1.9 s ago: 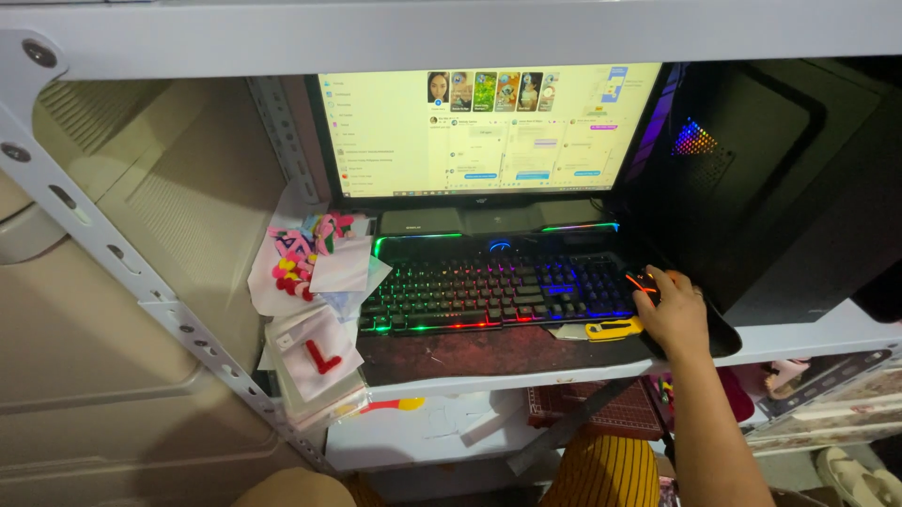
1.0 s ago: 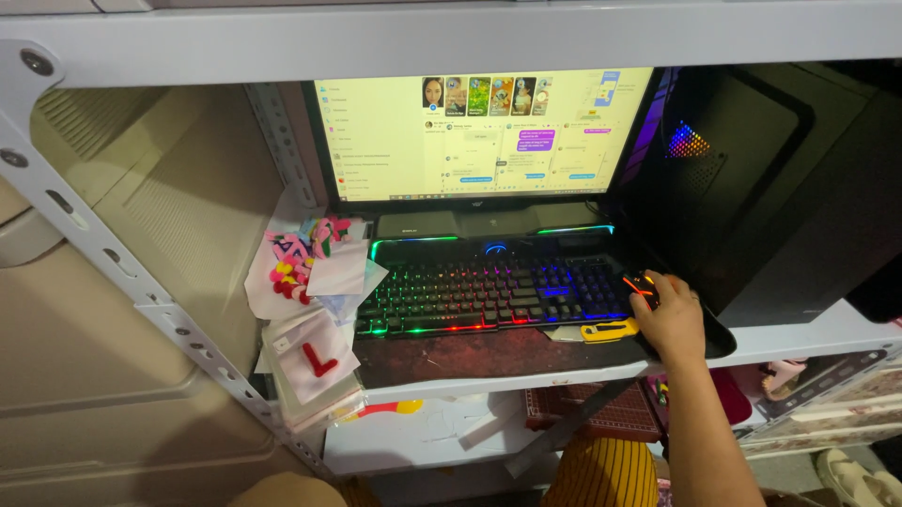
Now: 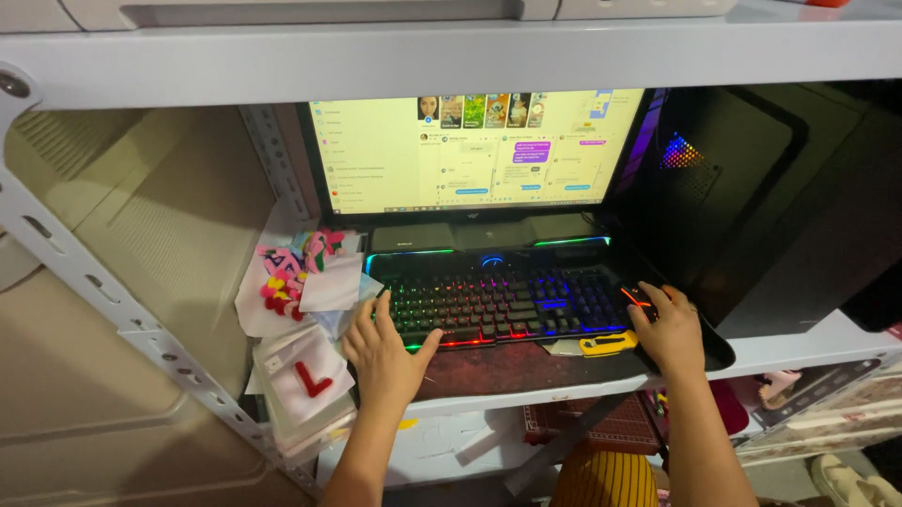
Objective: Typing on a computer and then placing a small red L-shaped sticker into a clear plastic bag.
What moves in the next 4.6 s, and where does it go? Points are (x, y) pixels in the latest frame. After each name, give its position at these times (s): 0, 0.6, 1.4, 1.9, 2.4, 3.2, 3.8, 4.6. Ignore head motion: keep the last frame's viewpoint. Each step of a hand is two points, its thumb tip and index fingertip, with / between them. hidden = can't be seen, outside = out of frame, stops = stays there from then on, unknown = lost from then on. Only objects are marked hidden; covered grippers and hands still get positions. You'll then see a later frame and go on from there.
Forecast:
left hand: (436, 334)/(385, 293) (443, 335)/(391, 300) (443, 336)/(394, 304) stops

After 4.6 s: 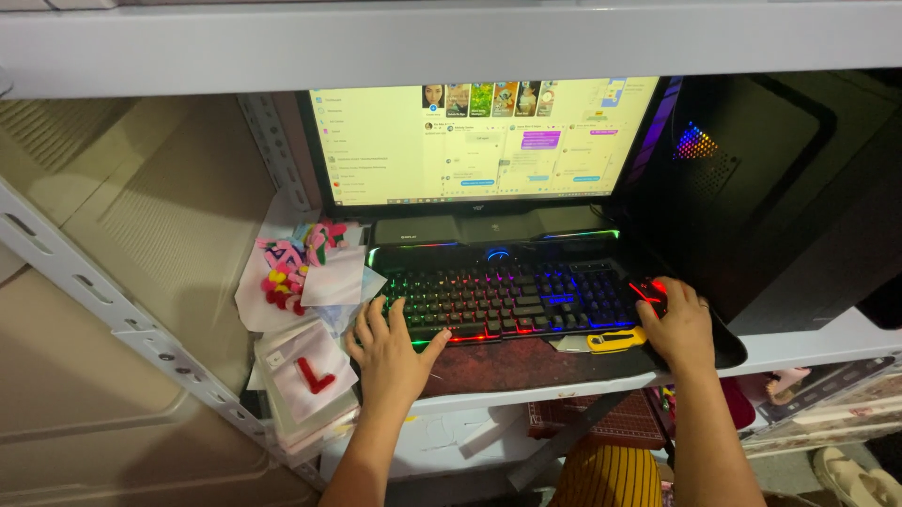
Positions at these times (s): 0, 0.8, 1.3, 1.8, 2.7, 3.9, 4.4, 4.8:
white card with red L-shaped sticker: (311, 372) (311, 372) (311, 372) (304, 381) (432, 324) (438, 324) stops
left hand: (449, 332)/(401, 303) (446, 335)/(400, 301) (352, 374)/(304, 351) (338, 401)/(288, 381) (308, 395)/(319, 357) (325, 432)/(326, 412) (327, 390)/(320, 395) (314, 392)/(322, 388)
right hand: (639, 299)/(656, 274) (640, 299)/(658, 271) (662, 288)/(668, 279) (405, 387)/(399, 374) (457, 334)/(463, 307) (465, 337)/(471, 311) stops

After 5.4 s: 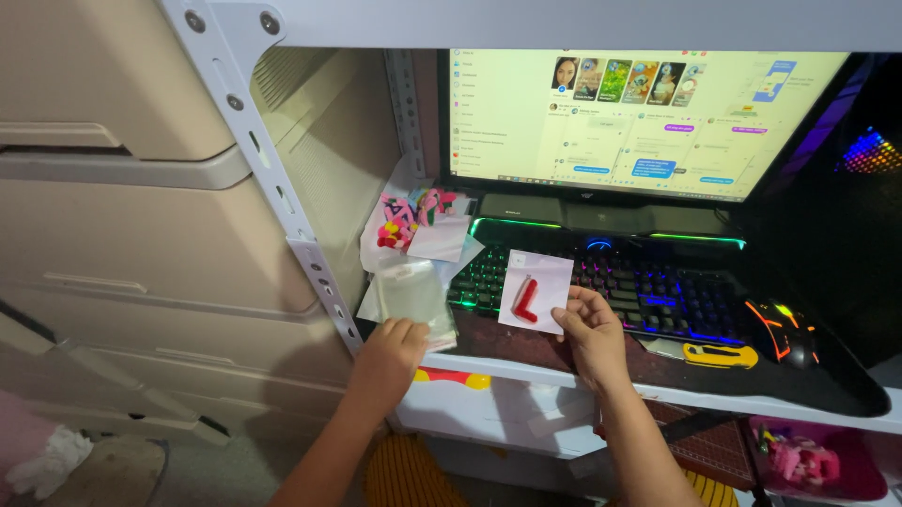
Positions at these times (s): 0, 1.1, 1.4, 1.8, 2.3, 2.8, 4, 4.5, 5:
white card with red L-shaped sticker: (536, 292) (535, 292) (542, 288) (567, 281) (567, 281) (568, 281) (597, 278) (653, 310) (634, 320)
clear plastic bag: (416, 303) (417, 302) (442, 316) (493, 344) (419, 236) (429, 240) (533, 296) (583, 344) (571, 365)
left hand: (424, 338)/(422, 339) (432, 326)/(434, 320) (444, 291)/(444, 279) (487, 289)/(489, 276) (418, 199)/(406, 204) (406, 190)/(410, 189) (492, 278)/(533, 273) (525, 331)/(577, 327) (539, 332)/(541, 336)
right hand: (552, 311)/(563, 289) (554, 309)/(564, 290) (563, 307)/(571, 287) (582, 304)/(592, 287) (581, 303)/(591, 286) (582, 302)/(593, 288) (603, 304)/(613, 294) (660, 345)/(665, 329) (647, 351)/(660, 337)

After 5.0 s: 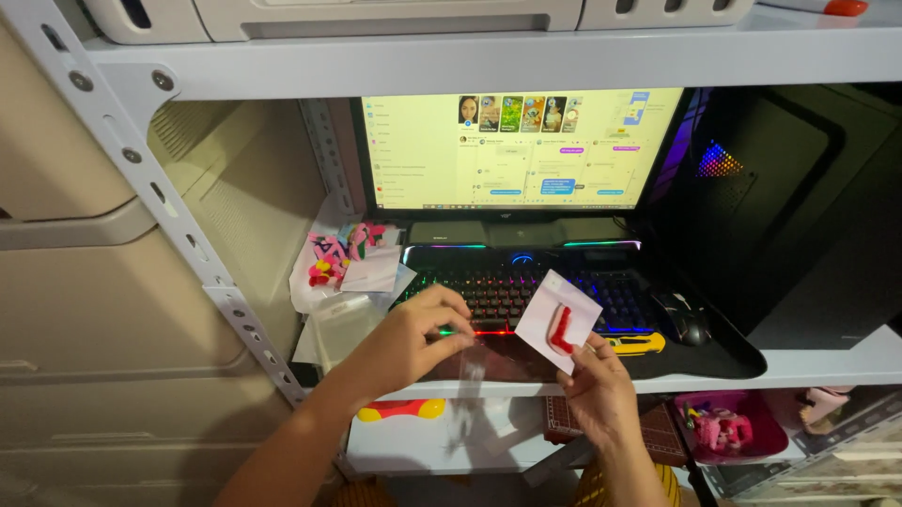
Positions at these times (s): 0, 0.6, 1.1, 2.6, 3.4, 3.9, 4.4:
white card with red L-shaped sticker: (558, 321) (575, 315) (561, 337) (593, 318) (587, 323) stops
clear plastic bag: (496, 366) (514, 351) (502, 367) (497, 380) (493, 364) (496, 374) (498, 381)
left hand: (469, 342)/(472, 346) (498, 329)/(494, 343) (505, 342)/(497, 358) (497, 384)/(492, 390) (492, 370)/(499, 365) (497, 370)/(501, 373) (504, 369)/(501, 376)
right hand: (573, 348)/(582, 334) (588, 342)/(597, 328) (574, 367)/(579, 351) (601, 349)/(615, 341) (597, 353)/(608, 341) stops

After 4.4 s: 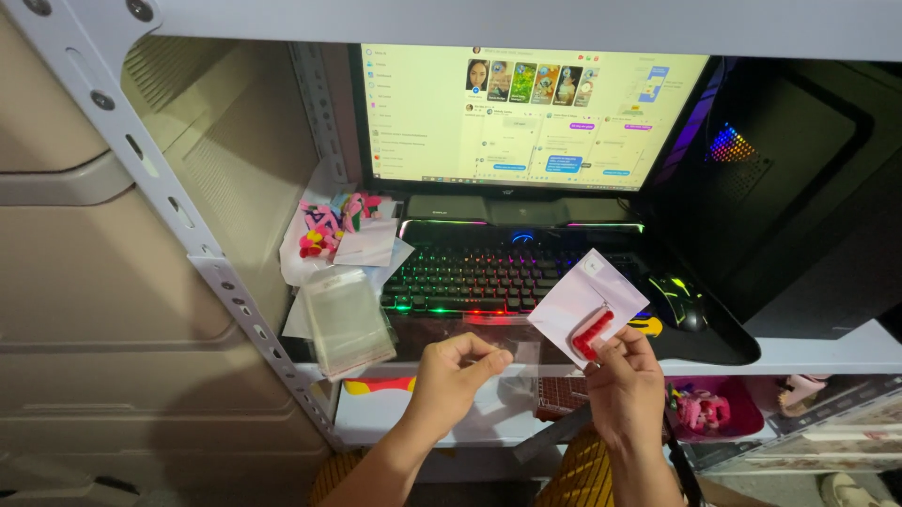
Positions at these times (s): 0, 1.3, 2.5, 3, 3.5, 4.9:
white card with red L-shaped sticker: (588, 310) (584, 322) (587, 323) (575, 328) (571, 330) (560, 329)
clear plastic bag: (502, 368) (521, 357) (558, 377) (553, 386) (560, 387) (558, 391)
left hand: (508, 355)/(504, 362) (513, 343)/(512, 347) (569, 361)/(563, 347) (563, 367)/(554, 331) (560, 369)/(546, 337) (565, 355)/(549, 351)
right hand: (598, 341)/(610, 326) (604, 352)/(621, 332) (604, 355)/(616, 329) (598, 358)/(605, 327) (594, 362)/(601, 328) (577, 358)/(590, 334)

